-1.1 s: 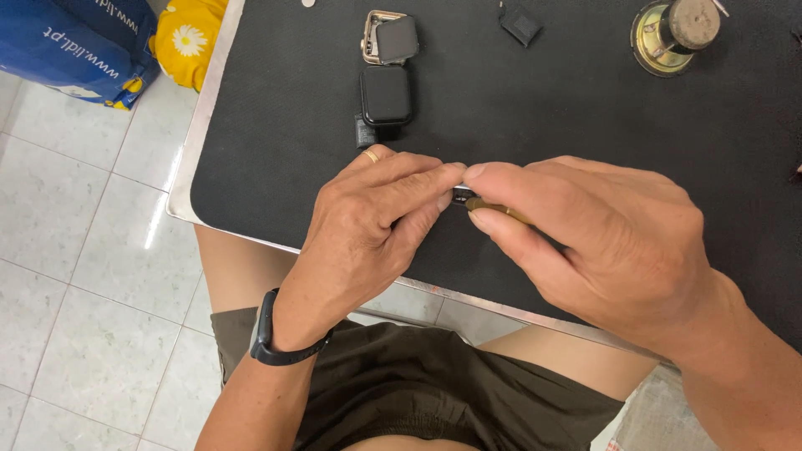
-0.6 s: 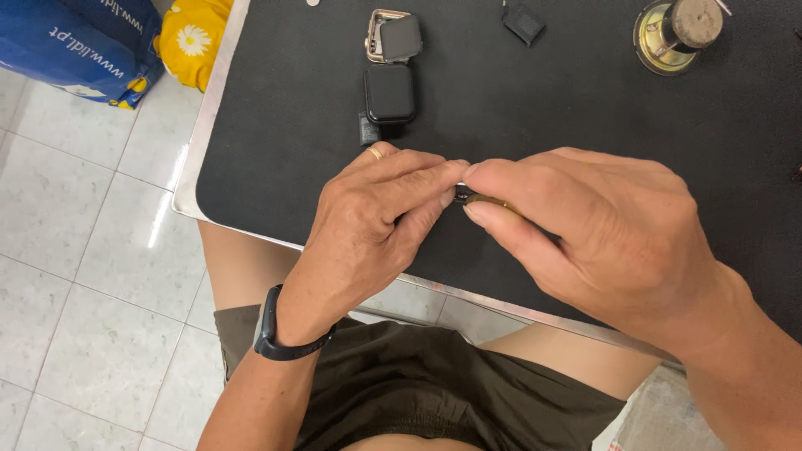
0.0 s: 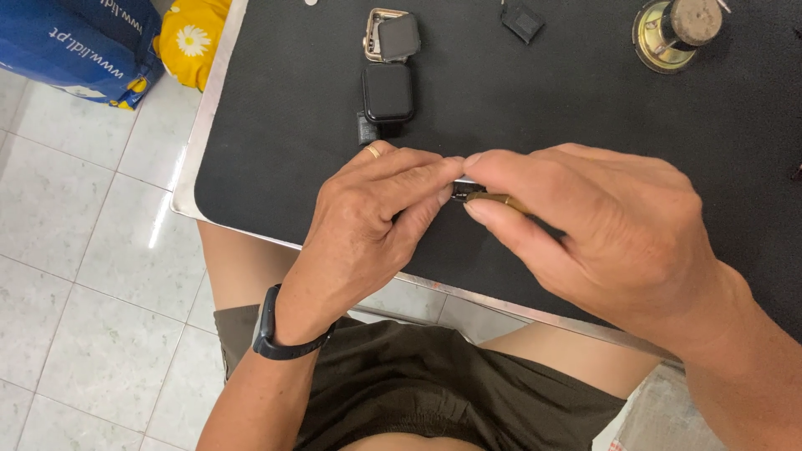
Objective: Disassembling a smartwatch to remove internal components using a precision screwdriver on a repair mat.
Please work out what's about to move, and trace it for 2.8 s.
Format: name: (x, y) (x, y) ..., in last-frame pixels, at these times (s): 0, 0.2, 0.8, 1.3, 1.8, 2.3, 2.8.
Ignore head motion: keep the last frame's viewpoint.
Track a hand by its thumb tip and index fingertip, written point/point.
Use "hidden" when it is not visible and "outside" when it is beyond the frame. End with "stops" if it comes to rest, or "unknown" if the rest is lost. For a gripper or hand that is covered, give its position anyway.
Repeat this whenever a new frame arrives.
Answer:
gold precision screwdriver with purple band: (511, 203) (537, 203) (582, 146) (568, 146) (609, 144) (631, 150) (615, 167)
open smartwatch case with exposed internals: (465, 189) (470, 185) (477, 166) stops
left hand: (447, 186)/(466, 163) (447, 183)/(461, 156) (464, 213)/(468, 177) (459, 209)/(460, 197) (438, 182)/(451, 188) (458, 152)/(455, 217) (455, 153)/(473, 194)
right hand: (480, 182)/(484, 177) (490, 184)/(501, 176) (557, 115)/(585, 69) (546, 115)/(572, 70) (612, 103)/(668, 52) (648, 100)/(718, 53) (610, 132)/(685, 84)

